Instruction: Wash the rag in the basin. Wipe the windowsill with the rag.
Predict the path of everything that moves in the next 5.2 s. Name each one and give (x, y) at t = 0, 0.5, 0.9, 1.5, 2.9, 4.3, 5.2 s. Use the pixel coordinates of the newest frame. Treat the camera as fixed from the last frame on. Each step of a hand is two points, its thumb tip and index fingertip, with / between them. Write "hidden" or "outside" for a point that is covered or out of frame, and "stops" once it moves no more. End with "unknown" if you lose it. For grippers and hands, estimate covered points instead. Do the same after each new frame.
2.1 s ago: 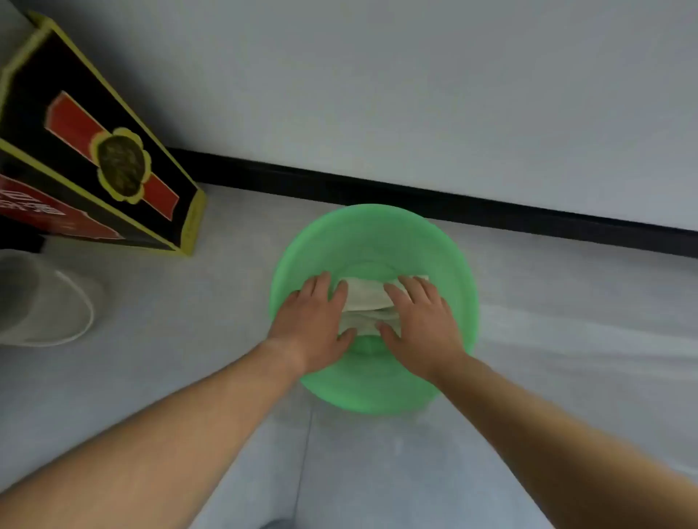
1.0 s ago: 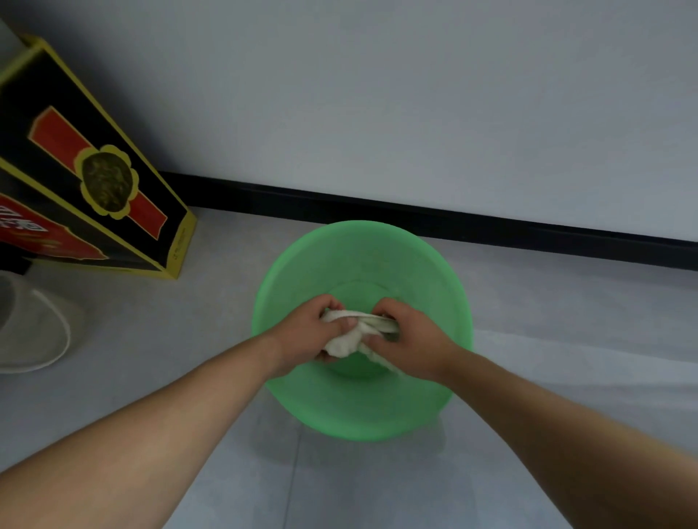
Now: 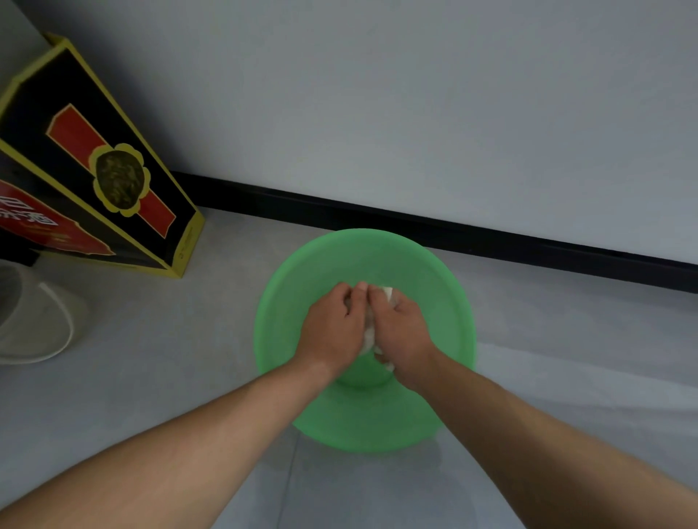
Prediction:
white rag: (372, 325) (370, 335) hidden hidden (349, 324) hidden hidden
left hand: (361, 280)/(363, 305) (361, 290)/(352, 304) (358, 274)/(363, 297) (352, 284)/(355, 322) (338, 265)/(345, 298) unknown
right hand: (372, 285)/(363, 307) (366, 301)/(360, 313) (368, 279)/(349, 305) (362, 306)/(359, 322) (365, 279)/(354, 300) unknown

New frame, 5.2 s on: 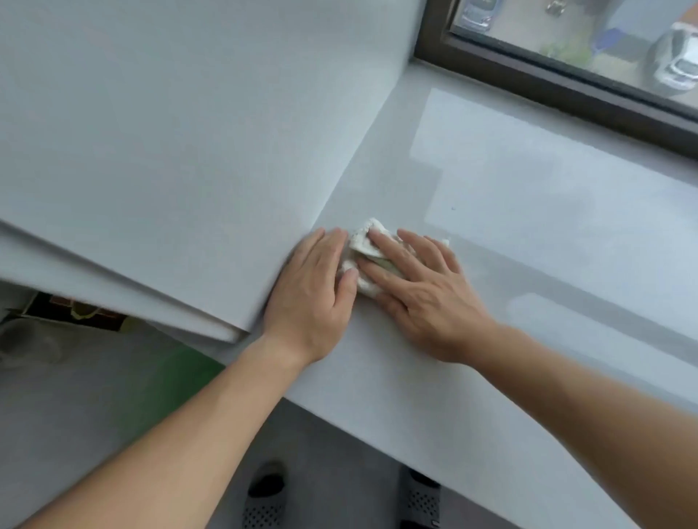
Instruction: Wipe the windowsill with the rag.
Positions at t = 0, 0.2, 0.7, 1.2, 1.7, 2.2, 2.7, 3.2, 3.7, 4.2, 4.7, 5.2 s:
white rag: (384, 256) (424, 155) (408, 112) (428, 93) (427, 131) (354, 221) (301, 338) (433, 387) (444, 279) (508, 104) (527, 135) (518, 231)
left hand: (349, 268)/(338, 237) (362, 270)/(343, 240) (385, 254)/(364, 216) (382, 253)/(360, 215) (381, 251)/(350, 220) (349, 369)/(305, 336) (355, 415)/(285, 400) (365, 409)/(297, 399) (402, 305)/(356, 277) (471, 284)/(430, 236) (463, 289)/(420, 240) (473, 284)/(436, 238)
right hand: (378, 288)/(359, 261) (409, 177)/(399, 156) (394, 130)/(380, 113) (426, 107)/(408, 95) (425, 143)/(406, 128) (341, 249)/(316, 229) (316, 358)/(280, 350) (457, 421)/(412, 413) (459, 308)/(424, 293) (499, 117)/(481, 107) (510, 155)/(495, 135) (522, 262)/(494, 237)

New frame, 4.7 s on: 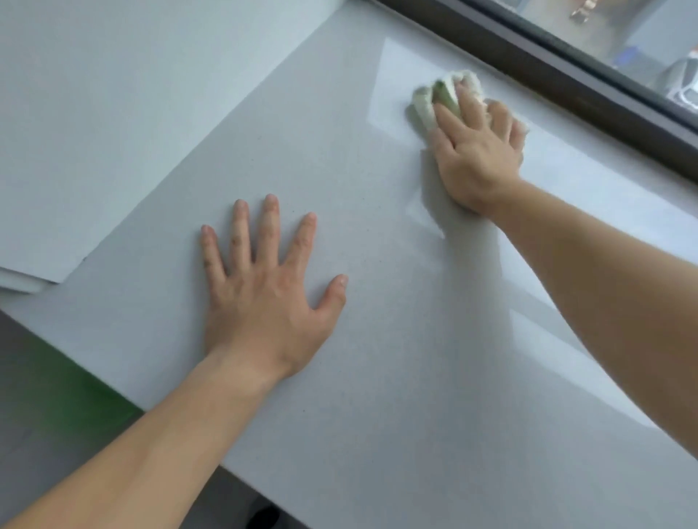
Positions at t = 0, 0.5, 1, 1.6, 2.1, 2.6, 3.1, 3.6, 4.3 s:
white rag: (457, 105) (418, 215) (519, 155) (476, 226) (415, 262) (366, 307) (322, 361) (542, 339) (505, 385)
left hand: (339, 276)/(303, 212) (350, 271)/(323, 211) (421, 279)/(411, 218) (419, 282)/(405, 220) (325, 290)/(315, 231) (287, 268)/(305, 228) (259, 319)/(279, 265) (388, 335)/(385, 293) (427, 342)/(418, 299)
right hand: (433, 125)/(424, 101) (415, 253)/(393, 220) (512, 171)/(500, 140) (464, 265)/(450, 222) (403, 302)/(388, 256) (357, 349)/(339, 307) (293, 413)/(287, 359) (506, 359)/(510, 313) (498, 425)/(481, 369)

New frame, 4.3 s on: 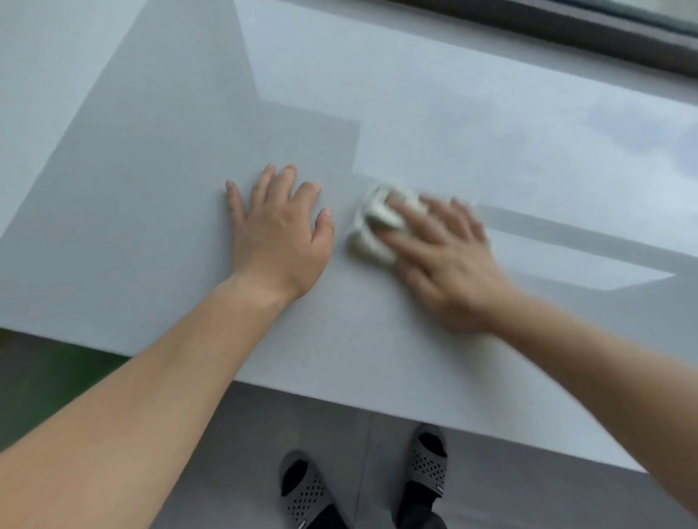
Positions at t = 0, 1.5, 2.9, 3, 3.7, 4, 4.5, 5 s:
white rag: (395, 224) (517, 44) (506, 259) (525, 253) (545, 332) (563, 310) (566, 201) (587, 101)
left hand: (323, 213)/(312, 188) (450, 186)/(414, 147) (436, 256)/(403, 211) (436, 254)/(403, 211) (486, 250)/(461, 211) (492, 235)/(465, 201) (486, 211)/(467, 183) (514, 178)/(496, 144)
right hand: (399, 257)/(375, 221) (502, 62)/(482, 57) (501, 302)/(482, 262) (493, 293)/(492, 249) (542, 373)/(521, 324) (545, 360)/(526, 312) (572, 228)/(545, 199) (582, 120)/(560, 101)

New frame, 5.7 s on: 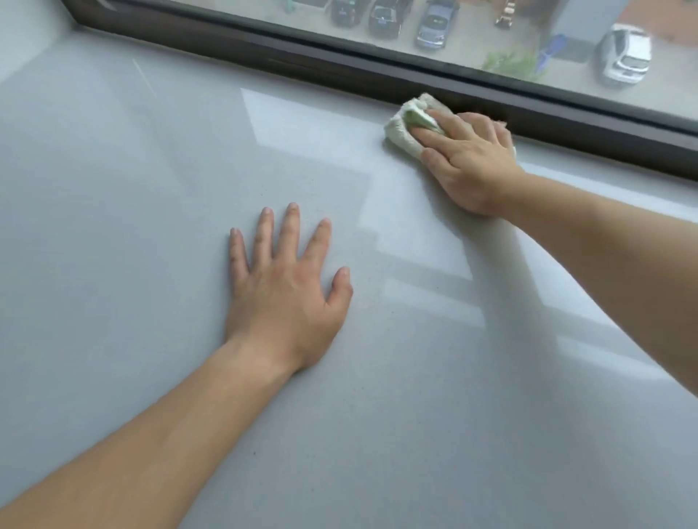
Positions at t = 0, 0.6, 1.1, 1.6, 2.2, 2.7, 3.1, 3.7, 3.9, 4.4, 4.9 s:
white rag: (430, 128) (536, 182) (477, 309) (424, 463) outside outside outside (636, 332) (597, 339) (593, 220) outside
left hand: (343, 268)/(323, 215) (379, 322)/(358, 257) (376, 317)/(365, 258) (338, 397)/(344, 343) (323, 496)/(349, 412) (364, 466)/(363, 419) (454, 493)/(440, 403) (491, 419)/(469, 349) (521, 381)/(498, 325) (594, 349)/(563, 285) (600, 350)/(561, 284)
right hand: (426, 145)/(408, 128) (500, 202)/(499, 176) (450, 363)/(443, 304) outside/(386, 464) outside/(414, 508) outside outside/(533, 528) (633, 363)/(599, 317) (593, 386)/(550, 336) (590, 241)/(557, 213) outside

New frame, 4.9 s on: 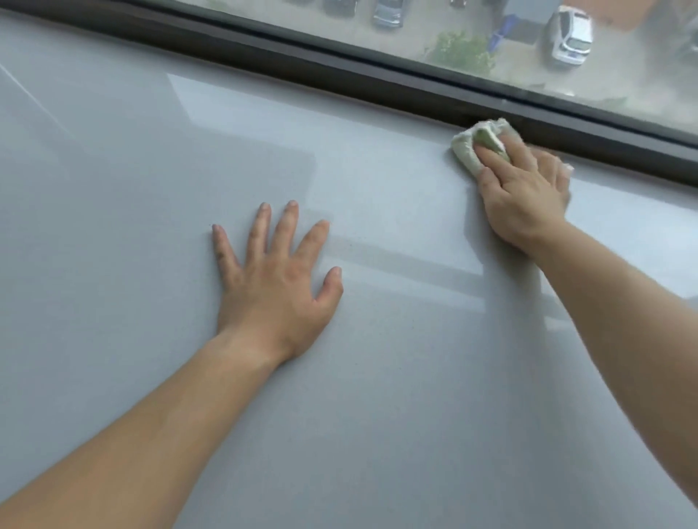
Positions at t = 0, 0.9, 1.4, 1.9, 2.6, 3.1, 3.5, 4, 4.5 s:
white rag: (494, 151) (435, 291) (436, 358) (452, 435) outside (574, 432) (569, 339) (532, 283) (543, 198)
left hand: (334, 266)/(319, 216) (354, 329)/(343, 267) (314, 392)/(318, 335) (310, 452)/(307, 357) (386, 449)/(373, 375) (402, 435)/(375, 385) (438, 370)/(420, 309) (476, 312)/(448, 255) (515, 304)/(471, 248)
right hand: (482, 164)/(474, 142) (413, 346)/(409, 292) (423, 420)/(419, 356) (406, 495)/(426, 415) outside/(463, 525) (534, 482)/(535, 404) (529, 371)/(525, 316) (525, 328)/(501, 282) (539, 217)/(520, 190)

